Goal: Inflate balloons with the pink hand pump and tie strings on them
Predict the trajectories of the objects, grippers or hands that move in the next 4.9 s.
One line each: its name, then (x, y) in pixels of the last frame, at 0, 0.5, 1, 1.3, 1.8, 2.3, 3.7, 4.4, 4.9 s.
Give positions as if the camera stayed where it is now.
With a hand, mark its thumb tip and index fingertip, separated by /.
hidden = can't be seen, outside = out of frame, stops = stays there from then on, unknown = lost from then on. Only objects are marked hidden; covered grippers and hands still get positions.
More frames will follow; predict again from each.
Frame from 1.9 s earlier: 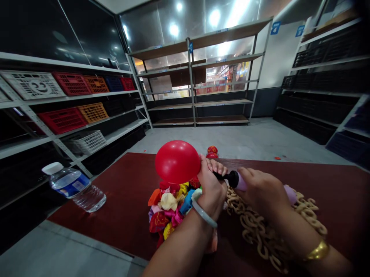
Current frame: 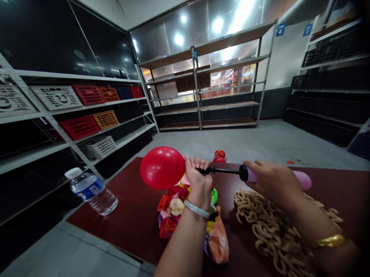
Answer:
plain red balloon: (162, 168) (162, 165) (158, 167) (174, 165) (148, 169) (165, 167) (171, 167) (145, 170) (169, 162)
pink hand pump: (263, 176) (252, 177) (266, 173) (255, 180) (259, 174) (260, 176) (252, 180) (262, 174) (247, 178)
left hand: (187, 155)/(194, 168) (190, 154)/(197, 167) (186, 154)/(192, 167) (203, 156)/(209, 172) (177, 153)/(183, 166) (194, 155)/(201, 169) (202, 156)/(209, 171) (178, 152)/(186, 166) (198, 155)/(205, 168)
right hand: (248, 177)/(244, 166) (237, 180)/(234, 167) (253, 176)/(248, 164) (238, 181)/(237, 169) (248, 177)/(243, 165) (243, 179)/(240, 166) (237, 182)/(234, 169) (249, 175)/(245, 163) (234, 180)/(232, 168)

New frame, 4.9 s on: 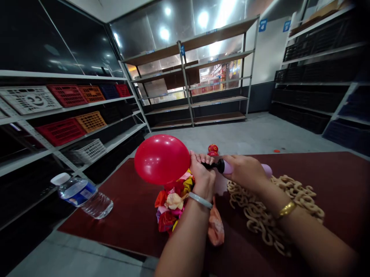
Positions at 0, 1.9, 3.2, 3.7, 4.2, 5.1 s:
plain red balloon: (162, 159) (159, 167) (160, 155) (176, 142) (230, 130) (268, 113)
pink hand pump: (237, 168) hidden hidden hidden (340, 194) (340, 194)
left hand: (191, 150)/(198, 162) (187, 151)/(196, 164) (188, 150)/(194, 154) (204, 147)/(208, 160) (240, 166)/(238, 178) (250, 167)/(250, 171)

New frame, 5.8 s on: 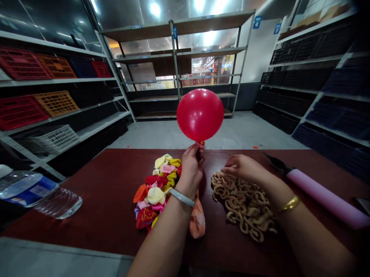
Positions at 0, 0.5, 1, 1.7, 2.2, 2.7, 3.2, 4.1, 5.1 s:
plain red balloon: (200, 115) (218, 125) (213, 128) (219, 129) (196, 122) (230, 114) (226, 133) (213, 127) (212, 129)
short tan string: (224, 171) (235, 154) (223, 159) (216, 149) (212, 151) (208, 152) (209, 150) (215, 154) (220, 155)
left hand: (200, 143)/(199, 147) (201, 143)/(201, 147) (214, 148)/(213, 151) (217, 151)/(214, 156) (211, 150)/(207, 151) (210, 151)/(206, 152) (212, 148)/(213, 153) (217, 150)/(220, 155) (220, 153)/(226, 156)
right hand: (223, 169)/(227, 170) (238, 146)/(236, 151) (224, 158)/(222, 157) (216, 143)/(212, 142) unknown

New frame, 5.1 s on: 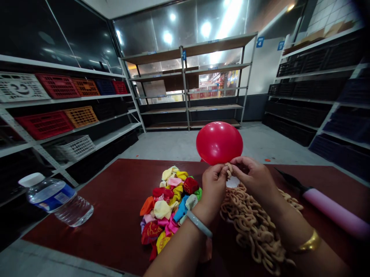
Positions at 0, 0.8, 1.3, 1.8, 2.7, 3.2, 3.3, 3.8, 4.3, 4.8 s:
plain red balloon: (219, 143) (224, 138) (220, 133) (220, 131) (216, 134) (296, 139) (301, 155) (216, 138) (205, 143) (193, 145)
short tan string: (228, 169) (225, 170) (225, 171) (227, 168) (235, 170) (234, 172) (234, 172) (232, 174) (221, 158) hidden
left hand: (228, 168)/(233, 170) (227, 166)/(230, 170) (227, 167)/(230, 172) (225, 164)/(228, 168) (234, 168)/(232, 180) (257, 179)/(254, 193) (239, 168)/(240, 180) (232, 167)/(232, 179) (181, 151)/(190, 157) (164, 152)/(173, 156)

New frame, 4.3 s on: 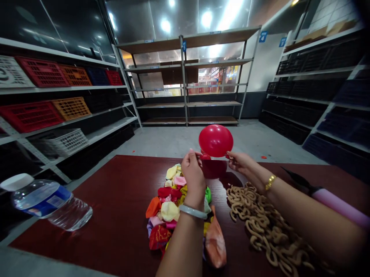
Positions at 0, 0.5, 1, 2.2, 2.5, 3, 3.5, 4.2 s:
plain red balloon: (216, 141) (204, 143) hidden hidden hidden hidden hidden hidden
pink hand pump: (335, 204) (335, 204) (335, 204) (336, 200) (287, 165) (261, 178) (264, 180) (262, 181)
red balloon with gold print: (199, 185) (199, 185) (210, 167) (210, 158) (199, 154) (202, 157) (211, 159) (207, 158)
left hand: (191, 149)/(200, 155) (172, 149)/(182, 154) (185, 147)/(194, 150) (209, 154)/(212, 152) (194, 152)/(199, 152) (205, 149)/(210, 154) (221, 153)/(222, 157) (214, 152)/(222, 148)
right hand: (226, 150)/(224, 152) (204, 167)/(207, 168) (215, 165)/(211, 166) (322, 201)/(328, 194) (273, 168)/(272, 149) (250, 179)/(243, 161) (249, 181)/(243, 162) (246, 182)/(243, 162)

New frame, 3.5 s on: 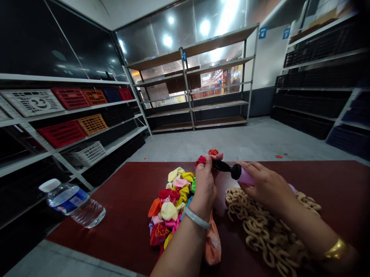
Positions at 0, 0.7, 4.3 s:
pink hand pump: (254, 178) (251, 180) (247, 176)
red balloon with gold print: (201, 161) (195, 159) (152, 173)
left hand: (210, 154)/(213, 158) (201, 154)/(211, 149) (172, 158)/(182, 170)
right hand: (244, 180)/(236, 162) (239, 182)/(235, 162) (250, 181)/(249, 169)

